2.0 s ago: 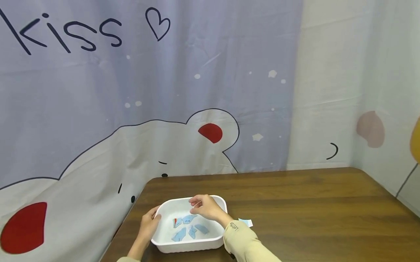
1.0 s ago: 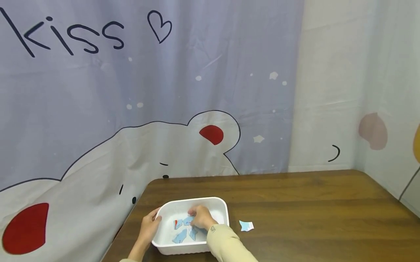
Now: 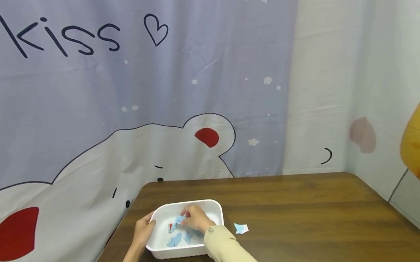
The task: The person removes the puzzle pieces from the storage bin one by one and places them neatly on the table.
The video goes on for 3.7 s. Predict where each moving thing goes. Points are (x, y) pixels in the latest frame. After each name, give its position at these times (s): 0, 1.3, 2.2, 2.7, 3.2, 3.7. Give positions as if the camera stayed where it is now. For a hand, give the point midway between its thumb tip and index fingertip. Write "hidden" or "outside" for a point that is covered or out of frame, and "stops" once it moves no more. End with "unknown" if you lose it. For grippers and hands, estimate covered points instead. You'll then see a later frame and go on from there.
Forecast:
wide tapered blue puzzle piece: (180, 219) (252, 208) (257, 225) stops
right hand: (180, 219) (248, 208) (255, 223) (242, 205) (197, 200) (173, 213)

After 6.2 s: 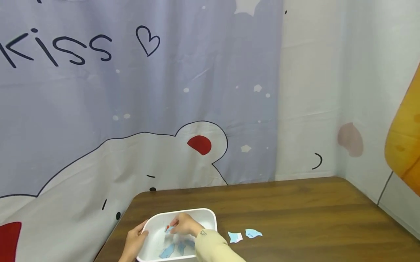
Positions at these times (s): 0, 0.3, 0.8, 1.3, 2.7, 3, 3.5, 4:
blue puzzle piece with a red stripe: (170, 229) (175, 218) (219, 203) (254, 215) (270, 233) stops
right hand: (170, 227) (176, 218) (218, 204) (254, 216) (267, 229) (260, 222) (224, 218) (198, 221)

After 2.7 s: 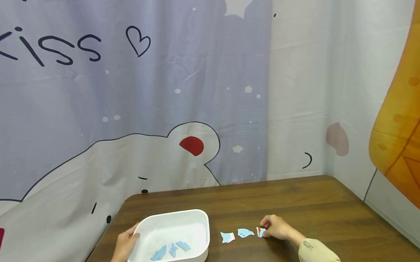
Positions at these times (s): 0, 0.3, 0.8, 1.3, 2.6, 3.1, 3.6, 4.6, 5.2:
long narrow blue puzzle piece: (183, 246) (183, 246) (183, 246) (183, 246) (183, 246) (183, 246) (182, 246) (179, 245) (187, 223)
right hand: (259, 228) (252, 221) (216, 218) (190, 222) (188, 243) (188, 245) unknown

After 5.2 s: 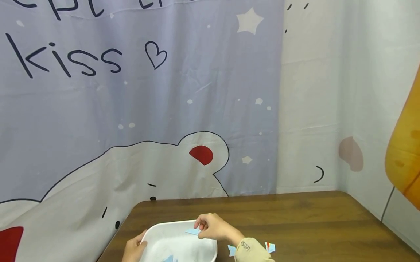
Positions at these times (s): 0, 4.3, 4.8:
long narrow blue puzzle piece: (194, 231) (284, 243) (284, 243)
right hand: (197, 232) (177, 244) (175, 248)

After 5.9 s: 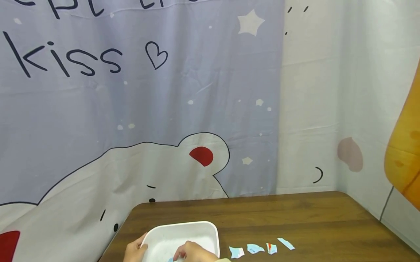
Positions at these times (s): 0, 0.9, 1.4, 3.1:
right hand: (176, 260) (178, 261) (176, 261) (190, 231)

